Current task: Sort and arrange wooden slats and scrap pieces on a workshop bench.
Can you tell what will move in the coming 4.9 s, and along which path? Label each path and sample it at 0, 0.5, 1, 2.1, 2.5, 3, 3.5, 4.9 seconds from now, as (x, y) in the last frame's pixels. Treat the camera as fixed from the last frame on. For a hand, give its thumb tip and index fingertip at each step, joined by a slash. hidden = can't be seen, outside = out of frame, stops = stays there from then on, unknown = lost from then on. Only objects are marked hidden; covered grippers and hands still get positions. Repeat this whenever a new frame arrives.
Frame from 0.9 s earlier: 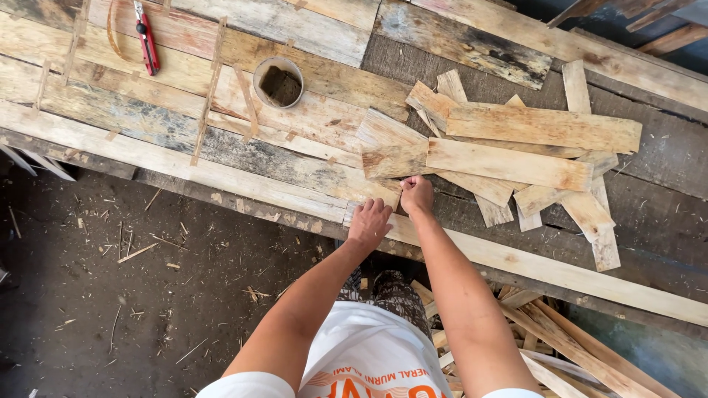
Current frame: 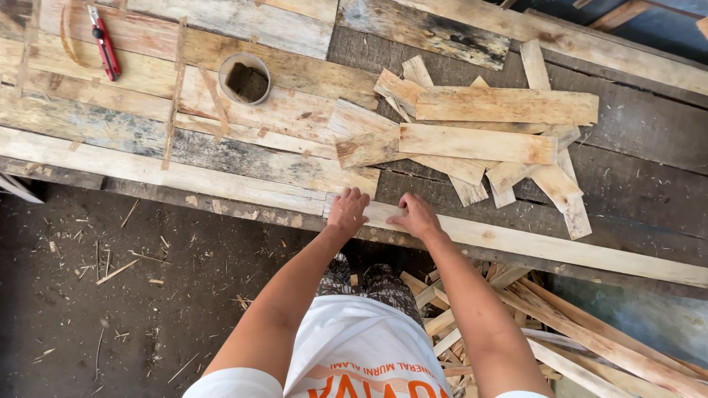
long pale wooden strip: (514, 243) (522, 246) (521, 248) (548, 275) (554, 279) (551, 286) (504, 266) (537, 279)
wide tan wooden slat: (507, 106) (507, 106) (507, 106) (507, 106) (507, 106) (507, 106) (507, 106) (557, 127)
left hand: (368, 220)/(366, 202) (367, 223)/(364, 203) (368, 217)/(372, 208) (434, 253)/(434, 234) (440, 256)/(439, 236) (432, 259)/(430, 242) (357, 219)/(355, 210) (383, 159)/(376, 149)
right hand: (386, 222)/(404, 208) (387, 230)/(403, 210) (397, 231)/(415, 217) (469, 255)/(485, 245) (477, 253)/(477, 248) (468, 250)/(478, 244) (462, 250)/(475, 247) (426, 120)/(438, 98)

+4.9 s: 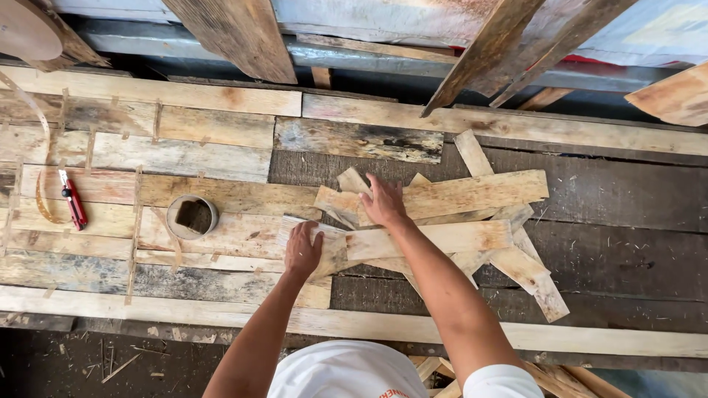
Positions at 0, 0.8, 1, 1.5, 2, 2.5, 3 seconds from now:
wide tan wooden slat: (456, 196) (484, 249) (482, 256) stops
short yellowish wooden slat: (420, 181) (420, 181) (445, 210) (422, 208) (374, 218) (377, 219) (377, 223)
small orange-stained wood scrap: (338, 203) (339, 237) (342, 234) (334, 237) hidden hidden hidden
left hand: (323, 234)/(316, 225) (325, 231)/(310, 231) (326, 233)/(311, 230) (328, 229)/(312, 221) (347, 211)/(345, 210) (330, 209)/(330, 209) (326, 208)/(326, 206)
right hand: (359, 192)/(369, 170) (365, 224)/(374, 211) (398, 206)/(411, 186) (390, 216)/(403, 183) (365, 214)/(373, 218) (397, 220)/(406, 216) (407, 231)/(413, 219)

